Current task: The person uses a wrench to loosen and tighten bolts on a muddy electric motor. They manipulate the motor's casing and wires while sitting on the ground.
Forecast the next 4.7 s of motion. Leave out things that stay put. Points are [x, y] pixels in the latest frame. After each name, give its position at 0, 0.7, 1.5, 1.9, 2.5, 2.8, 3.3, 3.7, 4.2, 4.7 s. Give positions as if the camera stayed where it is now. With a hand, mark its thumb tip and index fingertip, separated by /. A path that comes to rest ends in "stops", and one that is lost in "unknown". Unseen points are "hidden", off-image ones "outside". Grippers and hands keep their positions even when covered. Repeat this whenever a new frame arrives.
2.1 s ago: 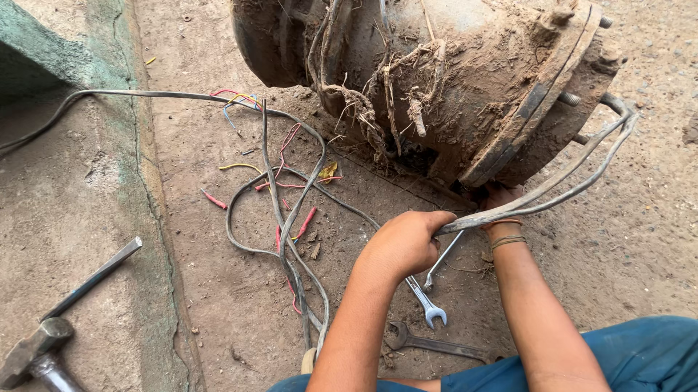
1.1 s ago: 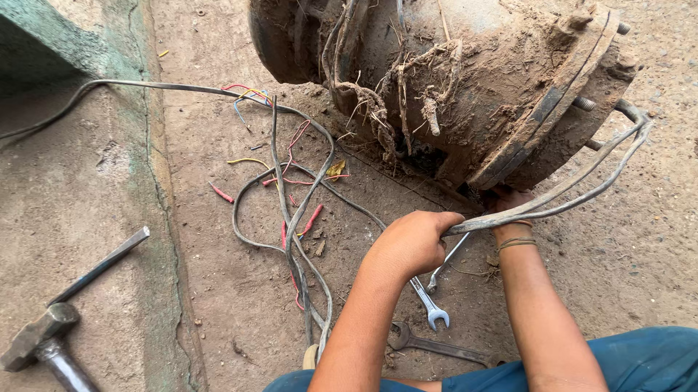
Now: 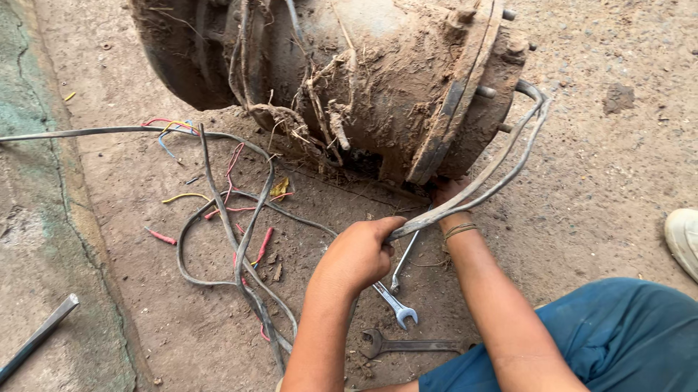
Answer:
grey motor power cables: [432, 216] [431, 212] [382, 167] [385, 172] [409, 182] [412, 186] [409, 187] [413, 189] stops
steel offset ring wrench: [407, 252] [407, 252] [407, 252] [407, 252] [448, 234] [455, 228] [453, 224] [421, 231] [452, 233] [420, 238]
left hand: [385, 249]/[404, 219] [394, 242]/[405, 216] [352, 205]/[349, 179] [358, 203]/[359, 179] [370, 216]/[373, 185] [373, 219]/[377, 189] [371, 221]/[379, 191] [373, 222]/[381, 194] [374, 226]/[382, 194] [367, 228]/[381, 196]
right hand: [436, 186]/[434, 179] [424, 186]/[425, 177] [423, 170]/[418, 170] [441, 181]/[444, 172] [444, 210]/[448, 196] [443, 189]/[444, 185] [440, 186]/[448, 186] [421, 203]/[430, 194] [440, 192]/[447, 191] [423, 199]/[431, 190]

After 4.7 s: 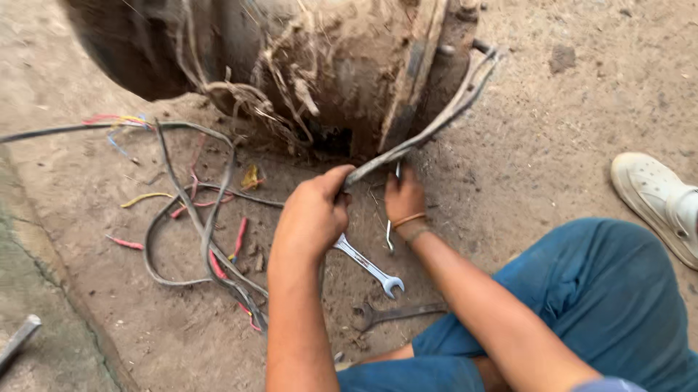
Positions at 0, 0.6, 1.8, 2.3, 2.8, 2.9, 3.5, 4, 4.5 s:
steel offset ring wrench: [393, 207] [409, 204] [402, 208] stops
right hand: [390, 175]/[396, 164] [392, 176]/[393, 169] [413, 140]/[405, 143] [419, 139]/[412, 145] [413, 145]/[408, 148] [416, 142]/[410, 146] [420, 141]/[409, 139] [418, 141]/[409, 141] [413, 138]/[409, 138]

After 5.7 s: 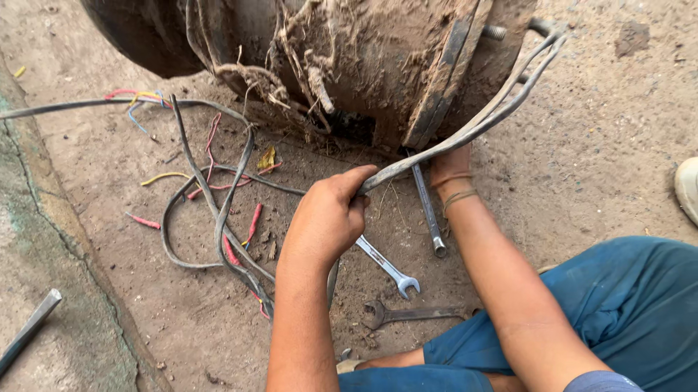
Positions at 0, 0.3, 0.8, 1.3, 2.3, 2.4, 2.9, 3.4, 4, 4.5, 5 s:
right hand: [438, 131]/[428, 136] [445, 129]/[437, 126] [438, 136]/[431, 133] [433, 142]/[429, 141] [432, 141]/[428, 142] [432, 137]/[428, 138] [438, 140]/[430, 135] [445, 136]/[445, 136] [445, 132]/[444, 136] [450, 126]/[446, 131] [453, 123]/[443, 126]

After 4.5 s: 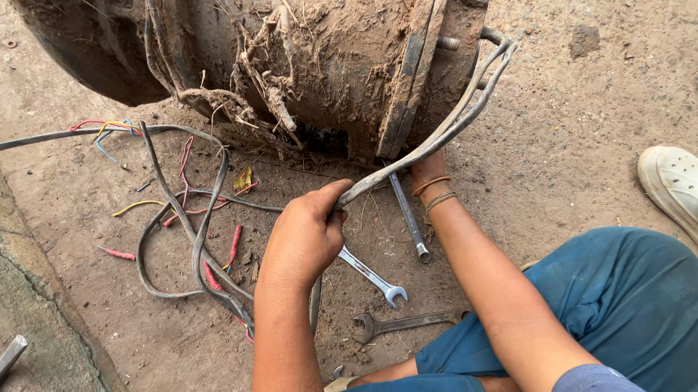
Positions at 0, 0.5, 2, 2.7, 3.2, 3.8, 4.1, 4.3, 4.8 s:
grey motor power cables: [382, 174] [384, 173] [397, 234] stops
left hand: [339, 213]/[346, 180] [340, 212]/[349, 179] [292, 188]/[293, 172] [293, 192]/[294, 178] stops
right hand: [422, 135]/[419, 140] [425, 133]/[416, 135] [424, 133]/[415, 126] [420, 139]/[419, 136] [421, 142]/[420, 136] [421, 136]/[417, 133] [420, 139]/[414, 141] [420, 139]/[416, 136] [417, 143]/[414, 144]

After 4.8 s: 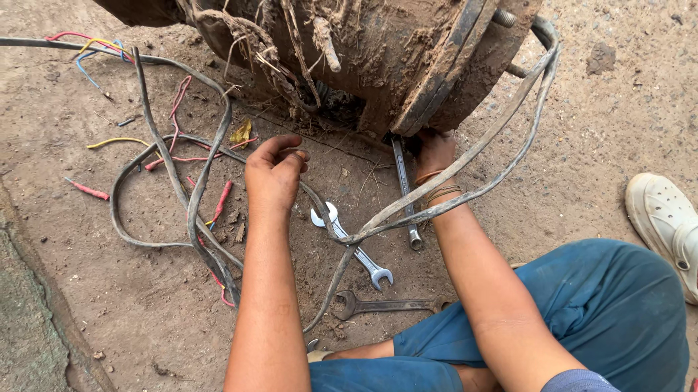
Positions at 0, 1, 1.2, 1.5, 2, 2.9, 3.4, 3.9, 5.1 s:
left hand: [298, 153]/[301, 140] [339, 159]/[341, 144] [371, 168]/[370, 157] [379, 180]/[376, 169] [370, 178]/[370, 165] [361, 178]/[361, 164] [358, 179]/[360, 165] stops
right hand: [422, 128]/[419, 129] [423, 123]/[424, 119] [420, 125]/[422, 116] [423, 124]/[423, 117] [417, 123]/[415, 120] [426, 121]/[421, 120] [426, 122]/[420, 118] [414, 126]/[415, 118] [421, 122]/[422, 114]

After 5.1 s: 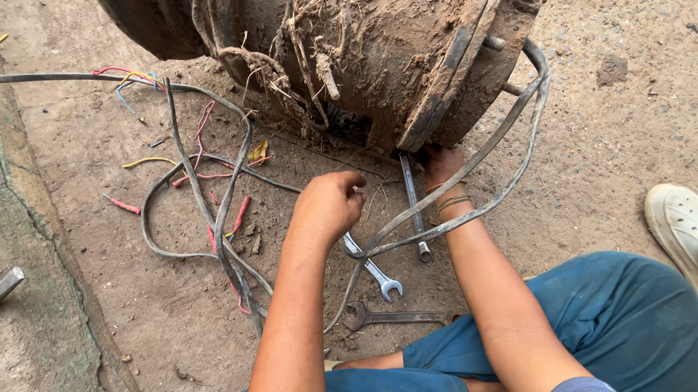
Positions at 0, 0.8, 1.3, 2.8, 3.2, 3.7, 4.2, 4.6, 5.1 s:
left hand: [361, 195]/[362, 182] [361, 195]/[364, 182] [362, 196]/[365, 183] [347, 203]/[355, 185] [342, 199]/[349, 178] stops
right hand: [431, 138]/[431, 130] [433, 142]/[427, 144] [431, 139]/[431, 134] [434, 134]/[432, 127] [435, 135]/[431, 129] [434, 133]/[428, 128] [438, 135]/[431, 131] stops

